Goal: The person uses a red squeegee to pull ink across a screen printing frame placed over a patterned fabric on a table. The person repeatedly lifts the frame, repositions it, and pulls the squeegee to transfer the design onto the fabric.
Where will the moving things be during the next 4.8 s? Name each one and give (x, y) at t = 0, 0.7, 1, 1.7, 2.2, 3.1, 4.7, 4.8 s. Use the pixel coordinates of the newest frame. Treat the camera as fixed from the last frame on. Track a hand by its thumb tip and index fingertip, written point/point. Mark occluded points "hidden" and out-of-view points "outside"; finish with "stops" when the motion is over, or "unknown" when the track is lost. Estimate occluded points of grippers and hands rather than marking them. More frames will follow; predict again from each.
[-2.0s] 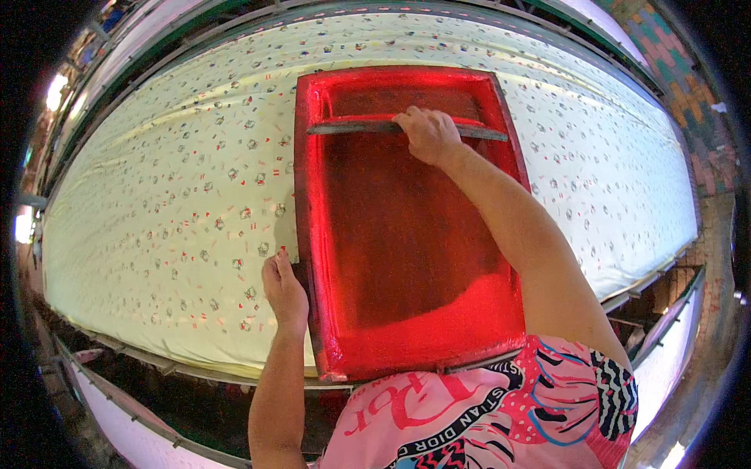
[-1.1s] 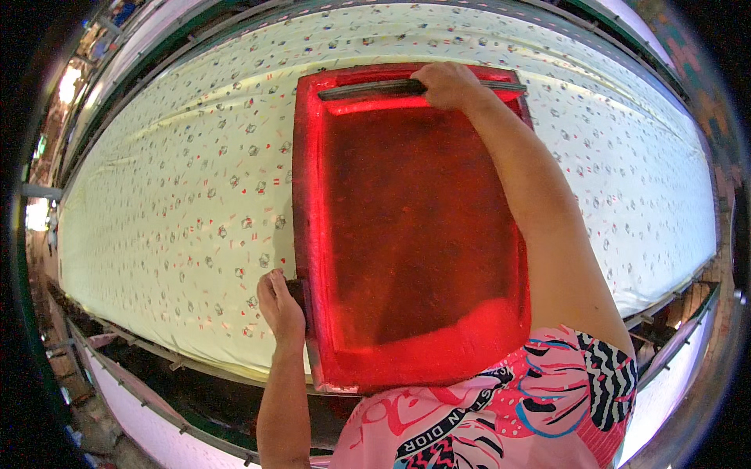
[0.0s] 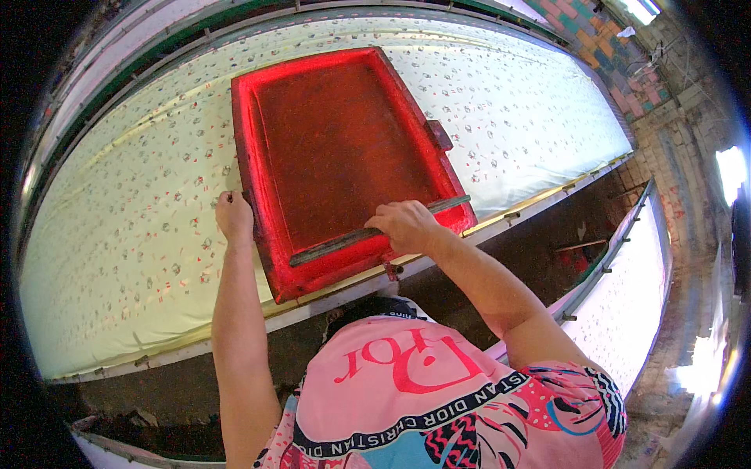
red screen printing frame: (340, 162) (328, 164) (324, 164) (346, 147) (437, 111) (526, 115) (521, 124) (522, 123)
dark squeegee with red blade: (381, 230) (404, 233) (348, 269) (381, 250) (470, 198) (555, 174) stops
left hand: (235, 190)/(235, 194) (217, 201)/(212, 212) (214, 203)/(208, 214) (211, 201)/(214, 224) (285, 130)/(304, 152) (466, 119)/(471, 135) (482, 120)/(468, 132) (482, 121)/(469, 132)
right hand: (385, 237)/(371, 226) (447, 224)/(435, 214) (454, 177)/(452, 159) (440, 143)/(434, 138) (504, 109)/(499, 106) (563, 125)/(559, 124) (560, 182)/(552, 170) (558, 180)/(551, 168)

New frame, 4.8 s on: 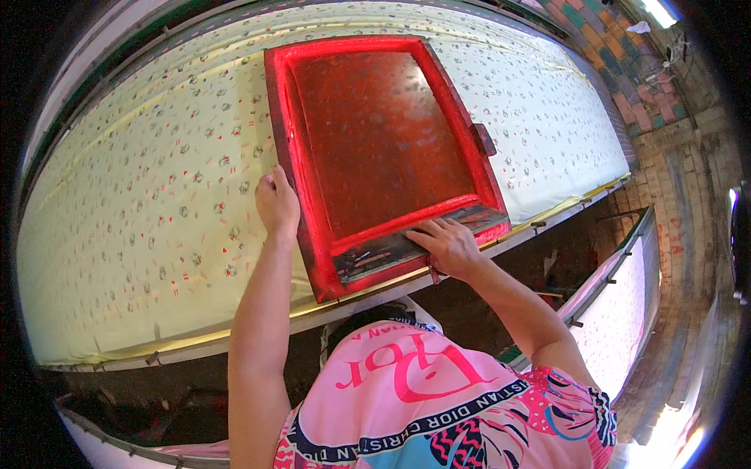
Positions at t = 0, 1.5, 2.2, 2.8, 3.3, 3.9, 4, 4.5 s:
red screen printing frame: (378, 150) (367, 135) (376, 145) (385, 147) (383, 148) (361, 152) (362, 152) (393, 141)
dark squeegee with red blade: (419, 243) (357, 48) (373, 83) (415, 205) (425, 241) (377, 259) (378, 261) (420, 243)
left hand: (276, 165)/(275, 178) (261, 194)/(260, 202) (263, 181)/(262, 192) (274, 163)/(273, 180) (267, 161)/(263, 177) (244, 179)/(236, 191) (243, 180)/(234, 192) (253, 176)/(250, 197)
right hand: (429, 252)/(411, 233) (363, 49)/(348, 41) (374, 84)/(368, 83) (419, 206)/(405, 202) (416, 270)/(413, 239) (511, 198)/(505, 179) (505, 191)/(500, 170) (480, 155)/(472, 146)

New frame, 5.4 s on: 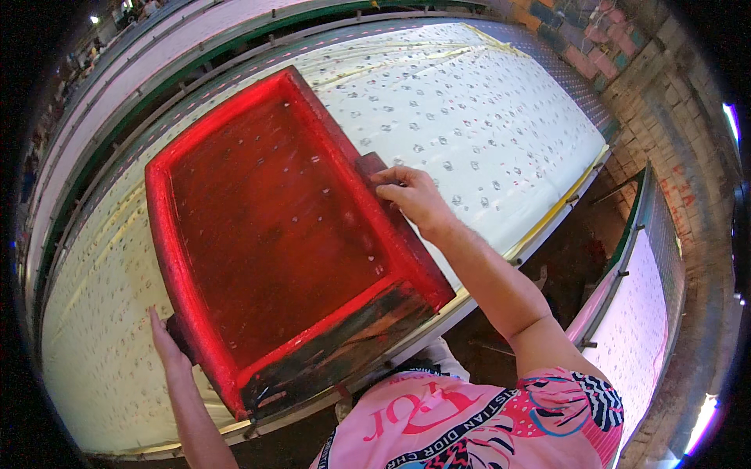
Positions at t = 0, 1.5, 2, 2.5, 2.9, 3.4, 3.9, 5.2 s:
red screen printing frame: (282, 240) (421, 178) (432, 173) (432, 178) (428, 176) (420, 168) (410, 166) (427, 177)
dark squeegee with red blade: (334, 348) (492, 247) (490, 238) (493, 246) (448, 187) (384, 112) (367, 87) (459, 199)
left hand: (150, 307)/(177, 308) (324, 225)/(335, 235) (339, 210)/(340, 229) (346, 207)/(341, 220) (345, 212)/(342, 226) (337, 230)/(337, 240) (335, 240)/(333, 248) (337, 213)/(334, 227)
right hand: (377, 190)/(372, 182) (519, 264)/(506, 248) (498, 242)/(481, 233) (504, 251)/(484, 240) (456, 195)/(435, 184) (386, 114)/(375, 110) (369, 89)/(356, 85) (461, 203)/(454, 202)

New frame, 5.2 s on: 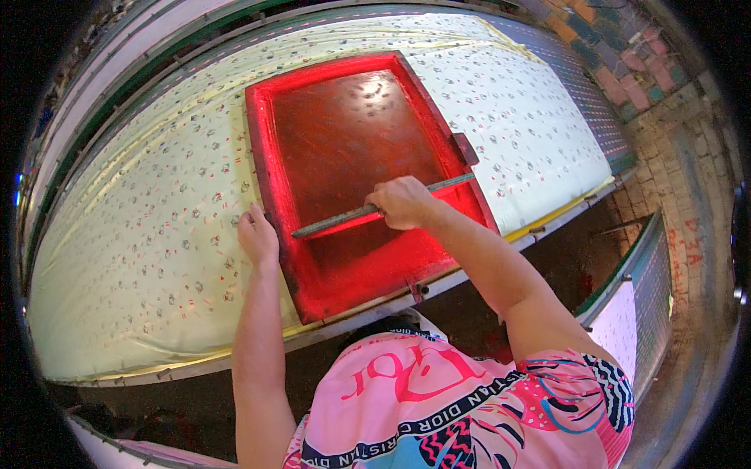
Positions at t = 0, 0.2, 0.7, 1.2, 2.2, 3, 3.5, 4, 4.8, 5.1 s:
red screen printing frame: (360, 176) (366, 179) (365, 173) (352, 174) (366, 169) (487, 128) (543, 124) (553, 124) (539, 135) (548, 135)
dark squeegee with red blade: (385, 206) (399, 244) (406, 268) (375, 276) (396, 276) (506, 214) (567, 193) (580, 189) (580, 186) (578, 181)
left hand: (255, 201)/(259, 212) (261, 202)/(263, 210) (258, 204)/(260, 208) (242, 212)/(240, 223) (235, 222)/(237, 235) (347, 133)/(364, 150) (472, 128)/(480, 146) (500, 132)/(503, 148) (498, 135)/(492, 150) (505, 131)/(497, 145)
right hand: (385, 211)/(379, 208) (397, 247)/(390, 242) (393, 297)/(385, 265) (485, 224)/(481, 213) (458, 159)/(454, 155) (544, 120)/(539, 116) (577, 129)/(574, 126) (585, 133)/(582, 130) (592, 195)/(586, 183) (584, 186)/(576, 178)

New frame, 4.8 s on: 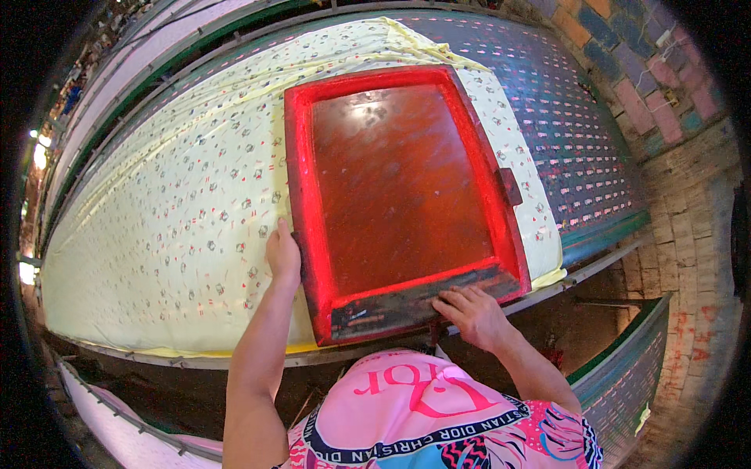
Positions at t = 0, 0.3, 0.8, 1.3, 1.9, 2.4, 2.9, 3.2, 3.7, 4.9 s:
dark squeegee with red blade: (422, 301) (426, 292) (421, 294) (391, 161) (374, 85) (377, 88) (405, 174) (422, 245) (432, 305) (428, 307)
left hand: (281, 218)/(294, 230) (286, 213)/(297, 226) (290, 211)/(300, 223) (279, 223)/(290, 234) (270, 239)/(279, 244) (270, 237)/(279, 244) (272, 222)/(282, 227) (279, 213)/(289, 222) (284, 206)/(288, 215) (270, 226)/(266, 238)
right hand: (453, 318)/(436, 300) (437, 301)/(423, 286) (429, 301)/(415, 282) (395, 161)/(386, 156) (377, 85)/(367, 81) (385, 89)/(376, 87) (410, 176)/(405, 174) (430, 249)/(423, 243) (421, 324)/(421, 294) (507, 218)/(503, 197)

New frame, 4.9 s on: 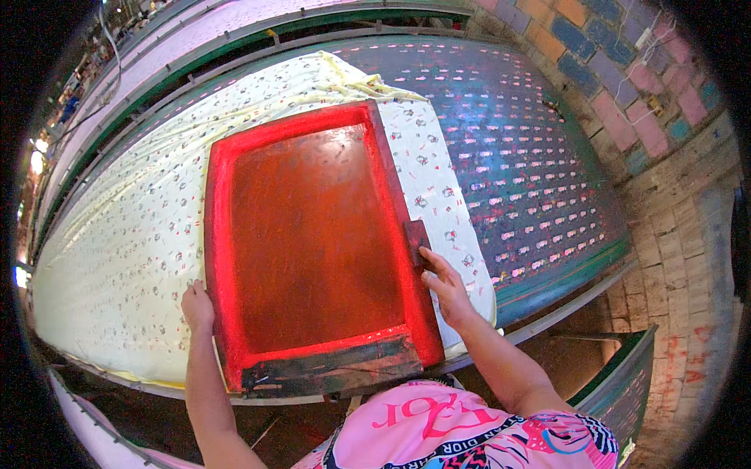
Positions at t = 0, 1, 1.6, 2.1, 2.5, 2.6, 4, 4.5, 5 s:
red screen printing frame: (315, 246) (438, 252) (527, 243) (560, 231) (605, 226) (611, 225) (643, 189) (626, 158) (584, 85)
dark squeegee with red blade: (331, 367) (460, 370) (540, 352) (572, 329) (617, 302) (622, 297) (657, 245) (645, 213) (618, 137)
left hand: (195, 280)/(197, 288) (217, 294)/(260, 316) (337, 292)/(361, 298) (428, 243)/(425, 256) (540, 238)/(513, 250) (552, 238)/(523, 250) (627, 234)/(603, 237) (616, 224)/(589, 227) (580, 136)/(571, 148)
right hand: (420, 276)/(421, 249) (551, 259)/(537, 229) (608, 251)/(594, 228) (638, 245)/(623, 223) (653, 228)/(642, 212) (656, 226)/(646, 211) (667, 189)/(654, 176) (655, 153)/(643, 141) (618, 87)/(602, 79)

